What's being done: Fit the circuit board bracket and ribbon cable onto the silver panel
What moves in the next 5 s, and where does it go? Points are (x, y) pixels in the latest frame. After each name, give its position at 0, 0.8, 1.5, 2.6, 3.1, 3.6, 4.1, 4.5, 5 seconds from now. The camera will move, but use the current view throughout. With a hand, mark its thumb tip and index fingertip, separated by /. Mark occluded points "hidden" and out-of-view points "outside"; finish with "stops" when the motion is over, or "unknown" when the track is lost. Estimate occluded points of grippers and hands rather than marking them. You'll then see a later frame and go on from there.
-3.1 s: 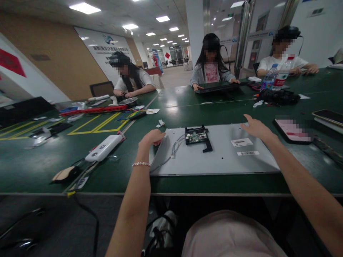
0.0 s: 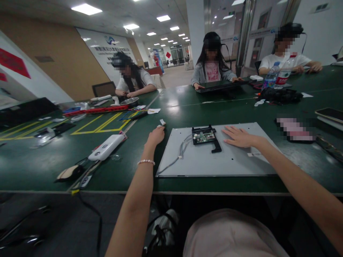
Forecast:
black circuit board bracket: (205, 136) (205, 137) (212, 141) (210, 139) (206, 134) (206, 135) (208, 138) (212, 141) (213, 141)
left hand: (163, 131)/(166, 128) (166, 131)/(168, 128) (172, 129)/(175, 125) (178, 128)/(179, 124) (176, 124)/(177, 121) (175, 125)/(177, 121) (177, 129)/(179, 125) (180, 131)/(181, 128) (164, 127)/(165, 123)
right hand: (224, 141)/(222, 131) (214, 141)/(212, 137) (220, 144)/(221, 143) (217, 133)/(215, 122) (215, 132)/(211, 117) (213, 138)/(209, 121) (215, 141)/(211, 123) (219, 146)/(215, 126) (221, 145)/(216, 127)

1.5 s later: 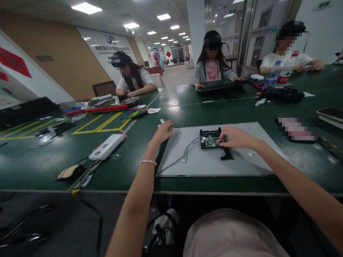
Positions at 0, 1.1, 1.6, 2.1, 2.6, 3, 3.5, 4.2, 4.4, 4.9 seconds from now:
black circuit board bracket: (213, 141) (211, 139) (206, 134) (206, 135) (208, 138) (213, 141) stops
short white tape strip: (159, 125) (159, 125) (159, 125) (159, 125) (159, 125) (159, 125) (160, 124) (162, 122) (162, 121) (213, 127)
left hand: (172, 128)/(175, 124) (178, 128)/(179, 124) (176, 124)/(177, 121) (175, 124)/(177, 120) (177, 128)/(179, 125) (180, 131)/(181, 128) (164, 127)/(165, 123) (162, 128)/(164, 127) (165, 122)/(167, 119) (208, 124)/(213, 121)
right hand: (221, 144)/(222, 143) (218, 133)/(215, 121) (215, 132)/(212, 117) (214, 138)/(209, 120) (215, 141)/(211, 122) (219, 146)/(215, 126) (221, 145)/(217, 126) stops

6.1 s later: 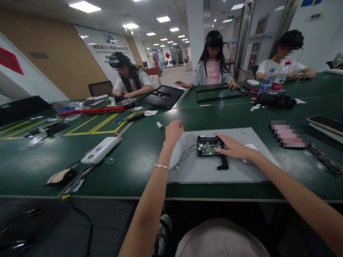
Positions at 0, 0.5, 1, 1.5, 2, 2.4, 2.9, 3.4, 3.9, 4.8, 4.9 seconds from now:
long white tape strip: (159, 124) (159, 125) (169, 123) (184, 150) (186, 153) (185, 153) (187, 154) stops
left hand: (180, 125)/(183, 124) (164, 132)/(165, 128) (168, 127)/(171, 124) (188, 163)/(193, 157) (182, 157)/(184, 154) (190, 157)/(188, 157) (188, 160)/(189, 158) (190, 161)/(188, 155) stops

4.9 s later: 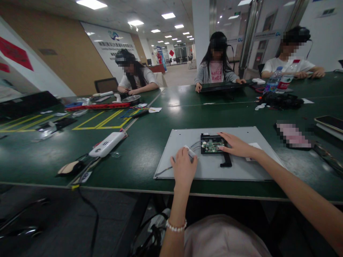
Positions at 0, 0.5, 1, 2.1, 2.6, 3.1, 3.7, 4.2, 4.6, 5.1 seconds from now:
silver panel: (219, 153) (219, 153) (219, 153) (219, 154) (218, 153) (216, 153) (211, 154) (208, 153) (207, 153) (204, 153)
black circuit board bracket: (213, 146) (213, 146) (213, 146) (213, 146) (213, 145) (211, 146) (206, 145) (203, 145) (201, 145) (198, 145)
gray ribbon cable: (195, 146) (195, 146) (195, 146) (184, 156) (184, 155) (182, 155) (176, 155) (174, 155) (172, 155) (169, 154)
long white tape strip: (191, 151) (191, 152) (191, 152) (189, 151) (189, 151) (188, 151) (182, 152) (180, 151) (178, 151) (175, 151)
short white tape strip: (213, 133) (213, 133) (213, 133) (213, 134) (213, 133) (211, 133) (206, 133) (204, 133) (203, 133) (200, 133)
left hand: (194, 156)/(191, 151) (194, 157)/(191, 152) (194, 157)/(191, 151) (206, 163)/(210, 163) (206, 163)/(208, 163) (205, 163)/(207, 163) (206, 163)/(207, 163) (206, 163)/(207, 163) (206, 163)/(207, 163) (201, 159)/(203, 158)
right hand: (220, 148)/(217, 133) (221, 149)/(217, 133) (222, 144)/(218, 130) (257, 134)/(261, 137) (257, 134)/(261, 137) (256, 134)/(259, 137) (251, 134)/(253, 137) (248, 135)/(249, 134) (247, 135)/(248, 133) (244, 136)/(244, 132)

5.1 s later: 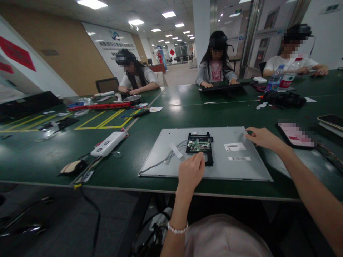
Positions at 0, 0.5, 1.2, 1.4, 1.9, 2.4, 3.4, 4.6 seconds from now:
silver panel: (204, 153) (198, 154) (187, 154) (186, 154) (178, 151) (171, 150) (168, 151) (168, 151)
black circuit board bracket: (199, 144) (193, 145) (182, 145) (181, 145) (173, 144) (166, 143) stops
gray ribbon cable: (169, 153) (163, 155) (152, 154) (151, 154) (143, 153) (137, 152) (134, 152) (134, 152)
long white tape strip: (176, 151) (170, 152) (159, 152) (159, 152) (150, 149) (145, 148) (141, 149) (141, 149)
short white tape strip: (201, 133) (196, 133) (186, 134) (185, 134) (177, 133) (172, 132) stops
left hand: (201, 158)/(203, 157) (200, 157)/(203, 153) (258, 185)/(252, 169) (259, 186)/(250, 170) (234, 172)/(236, 166) (221, 166)/(225, 162) (169, 159)/(162, 150) (168, 160)/(160, 153)
right hand: (245, 135)/(245, 132) (242, 139)/(239, 135) (236, 145)/(228, 141) (235, 146)/(227, 141) (232, 155)/(221, 145) (231, 156)/(221, 146) stops

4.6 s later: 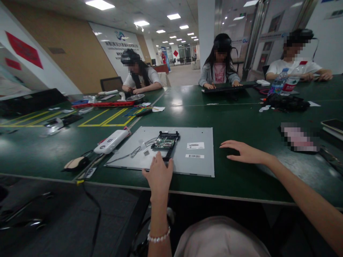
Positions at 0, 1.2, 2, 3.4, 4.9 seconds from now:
black circuit board bracket: (166, 143) (156, 134) (156, 134) (159, 134) (163, 135)
gray ribbon cable: (136, 151) (129, 148) (120, 154) (130, 146) (124, 158)
short white tape strip: (171, 131) (161, 125) stops
left hand: (169, 160)/(160, 153) (161, 146)/(160, 145) (142, 140)/(142, 135) (157, 128)/(153, 130) (144, 136)/(139, 136)
right hand: (229, 158)/(219, 148) (226, 160)/(217, 150) (226, 160)/(217, 150) (211, 167)/(202, 151) (234, 134)/(229, 127)

